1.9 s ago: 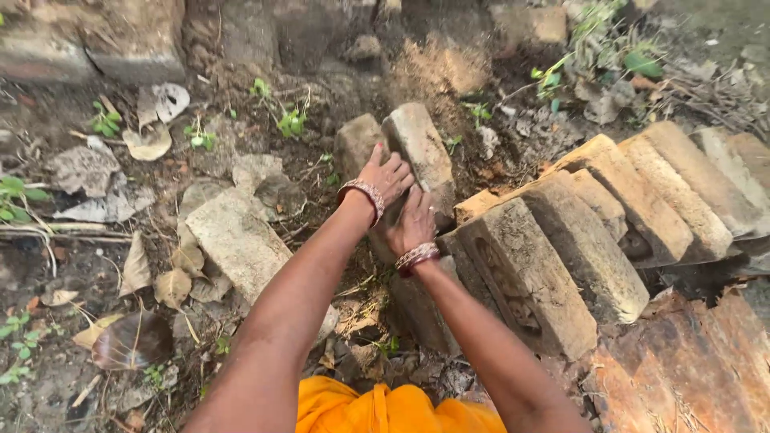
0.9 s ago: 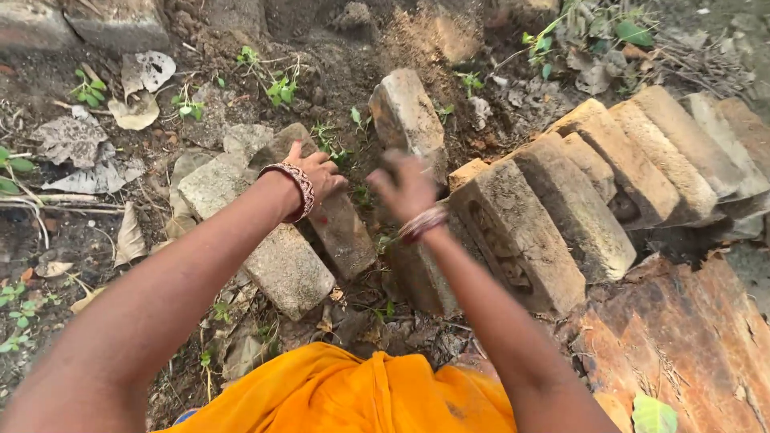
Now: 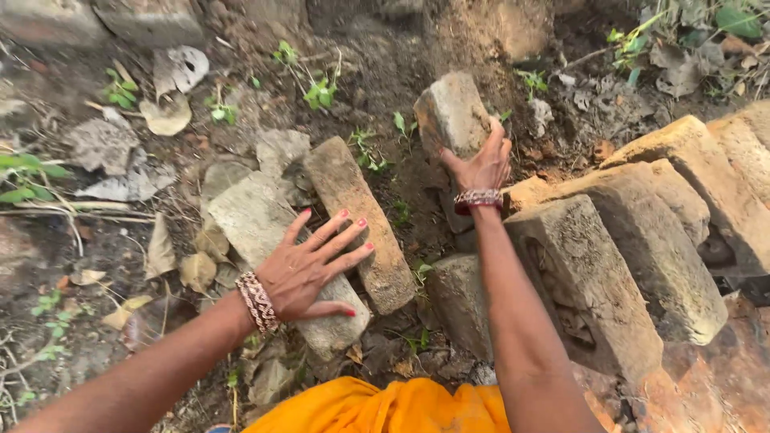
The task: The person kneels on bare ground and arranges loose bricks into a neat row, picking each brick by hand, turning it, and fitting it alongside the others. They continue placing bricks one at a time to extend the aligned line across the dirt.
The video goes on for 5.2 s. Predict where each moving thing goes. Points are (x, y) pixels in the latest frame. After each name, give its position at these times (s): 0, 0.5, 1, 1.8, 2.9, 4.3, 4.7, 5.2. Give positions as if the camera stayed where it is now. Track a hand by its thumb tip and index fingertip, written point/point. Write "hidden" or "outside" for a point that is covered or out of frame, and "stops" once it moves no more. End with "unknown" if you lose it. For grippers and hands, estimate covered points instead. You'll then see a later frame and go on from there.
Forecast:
whitish-grey worn brick: (457, 132) (409, 130) (391, 172) stops
grey-brown stamped brick: (586, 286) (586, 286) (586, 286) (554, 262) (435, 111) (436, 134) (443, 140) (443, 140)
left hand: (356, 313)/(372, 242) (355, 309)/(370, 242) (355, 303)/(370, 241) (353, 302)/(371, 243) (357, 295)/(369, 228) (353, 293)/(369, 228) (350, 292)/(367, 229) (341, 299)/(360, 242)
right hand: (447, 151)/(495, 120) (396, 155)/(452, 104) (396, 177)/(420, 148) (530, 266)/(595, 202) (432, 115)/(459, 64) (441, 167)/(478, 106) (468, 263)/(501, 229) (448, 296)/(494, 242)

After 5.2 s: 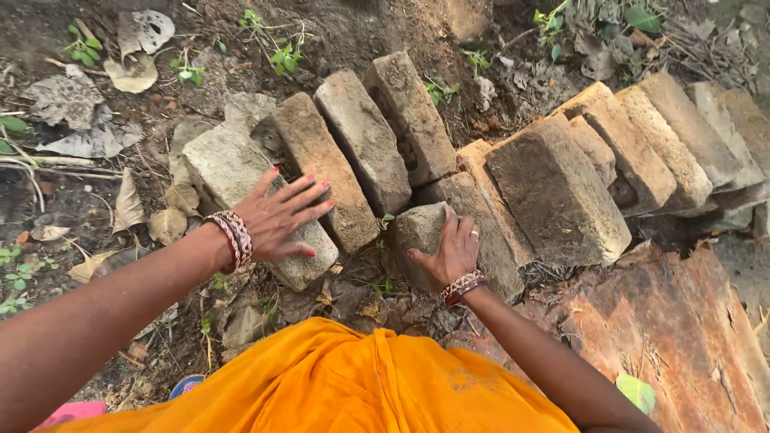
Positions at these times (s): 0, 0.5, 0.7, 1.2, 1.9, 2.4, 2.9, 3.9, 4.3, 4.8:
grey half brick: (423, 243) (426, 246) (428, 251) (302, 259) (119, 253) (164, 243) (178, 236) (170, 232) (132, 233) (132, 233)
large brick with notched corner: (558, 192) (558, 192) (558, 192) (558, 192) (558, 192) (558, 192) (534, 181) (521, 182) (411, 170) (255, 162)
left hand: (315, 253)/(332, 201) (247, 234)/(252, 222) (259, 265)/(262, 268) (232, 240)/(245, 228) (146, 250)/(93, 247) (190, 244)/(99, 231) (189, 243)/(104, 219) (193, 248)/(129, 236) (194, 240)/(123, 208) (192, 232)/(131, 191)
right hand: (412, 256)/(451, 205) (418, 252)/(462, 210) (421, 256)/(456, 204) (326, 284)/(326, 168) (159, 284)/(141, 227) (411, 164)/(428, 135) (522, 182)/(579, 144) (511, 194)/(567, 157) (405, 183)/(461, 118) (237, 148)/(294, 91)

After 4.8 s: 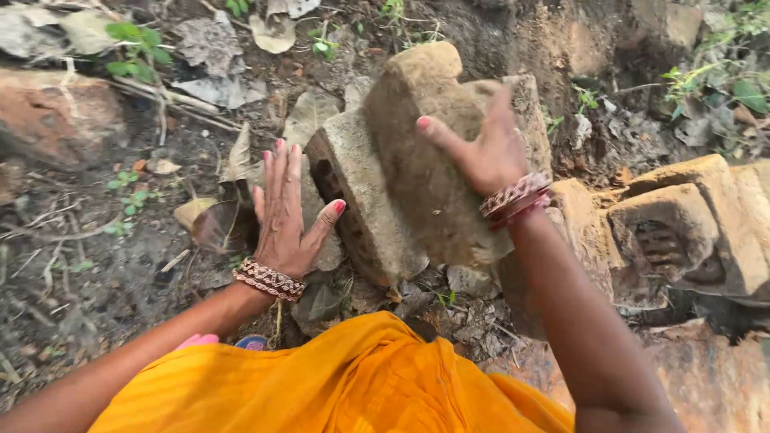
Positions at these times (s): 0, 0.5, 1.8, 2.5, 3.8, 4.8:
large brick with notched corner: (436, 156) (446, 142) stops
dark brown brick: (529, 289) (529, 289) (542, 246) (545, 243) (521, 278) (567, 181)
left hand: (342, 206)/(292, 145) (373, 227)/(352, 155) (400, 271)/(419, 214) (404, 279)/(428, 224) (416, 283)/(443, 218) (401, 280)/(453, 203)
right hand: (419, 136)/(485, 90) (489, 144)/(520, 116) (523, 276)/(579, 267) (511, 297)/(578, 276) (498, 286)/(551, 274) (540, 184)/(612, 135)

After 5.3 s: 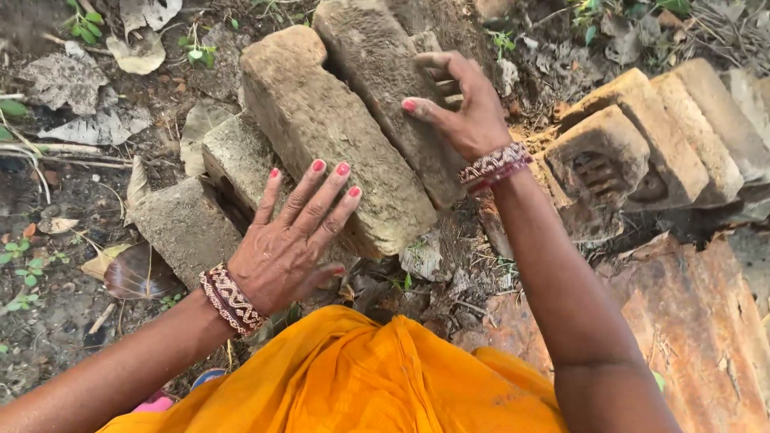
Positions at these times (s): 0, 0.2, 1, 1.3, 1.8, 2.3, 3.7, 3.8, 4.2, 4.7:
orange-tinted brick: (499, 223) (499, 223) (507, 184) (514, 185) (519, 225) (538, 151) (461, 56) (455, 56) (444, 48) (442, 56)
left hand: (341, 274)/(355, 191) (361, 259)/(365, 172) (366, 262)/(399, 181) (360, 259)/(398, 182) (348, 270)/(396, 194) (350, 271)/(394, 191) (355, 232)/(393, 182) (349, 222)/(394, 183) (348, 218)/(389, 177) (343, 212)/(387, 169)
right hand: (407, 108)/(420, 65) (432, 99)/(444, 69) (491, 193)/(541, 164) (495, 197)/(543, 170) (515, 225)/(567, 198) (528, 151)/(592, 104) (449, 91)/(503, 24) (449, 93)/(504, 25) (438, 91)/(480, 28) (456, 71)/(476, 38)

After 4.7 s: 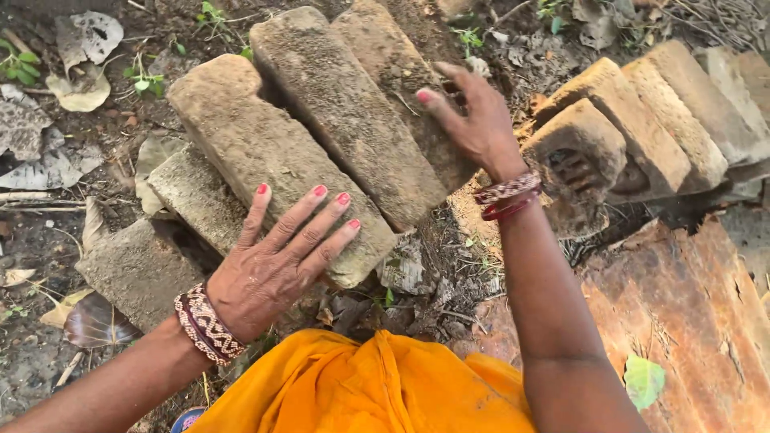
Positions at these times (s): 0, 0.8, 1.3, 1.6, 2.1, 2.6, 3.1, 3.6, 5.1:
orange-tinted brick: (407, 90) (421, 126) stops
broken stamped brick: (577, 154) (583, 175) (576, 186) (577, 153) (218, 228) (88, 240) (189, 225) (181, 228) (203, 249)
small brick fragment: hidden (509, 205) (509, 205) (509, 205) (509, 205) (509, 205) (509, 205) hidden (489, 207)
left hand: (312, 268)/(354, 222) (332, 313)/(362, 249) (328, 329)/(334, 259) (322, 297)/(266, 212) (146, 303)/(131, 165) (22, 292)/(92, 204) (145, 230)/(118, 187) (121, 255)/(139, 223) (211, 248)/(121, 207)
right hand: (425, 99)/(444, 62) (570, 188)/(632, 161) (578, 176)/(628, 154) (559, 170)/(635, 102) (255, 250)/(295, 136) (128, 296)/(105, 213) (164, 271)/(106, 232) (456, 134)/(482, 95) (489, 223)/(524, 192)

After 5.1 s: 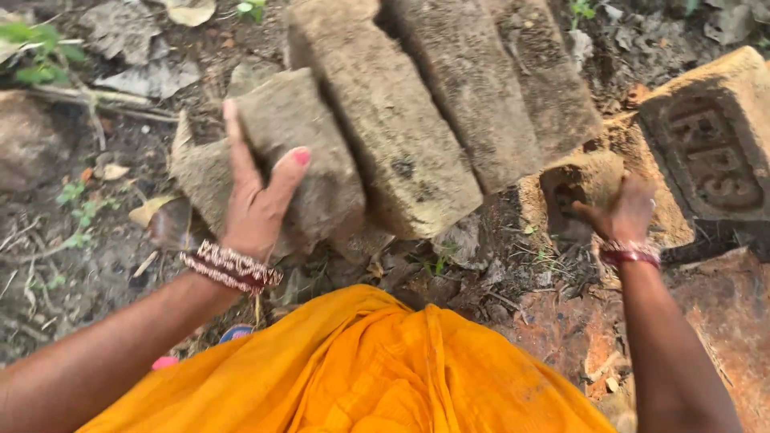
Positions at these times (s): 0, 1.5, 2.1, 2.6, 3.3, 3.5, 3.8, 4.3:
grey half brick: (205, 183) (205, 183) (205, 183) (205, 183) (205, 183) (260, 232) (239, 194) (220, 180)
small brick fragment: (580, 192) (174, 263) (352, 364) (362, 362) (371, 356) (372, 353) (374, 347) (366, 339)
left hand: (300, 161)/(225, 103) (117, 275)/(158, 239) (262, 226)/(228, 187) (316, 355)/(314, 333) (290, 264)/(284, 225) (279, 237)/(267, 190) (238, 186)/(207, 131) (267, 258)/(264, 236)
right hand: (574, 210)/(629, 184) (160, 343)/(179, 249) (253, 284)/(205, 260) (358, 332)/(387, 285) (341, 364)/(360, 294) (332, 362)/(365, 290) (346, 356)/(367, 285) (350, 362)/(355, 284)

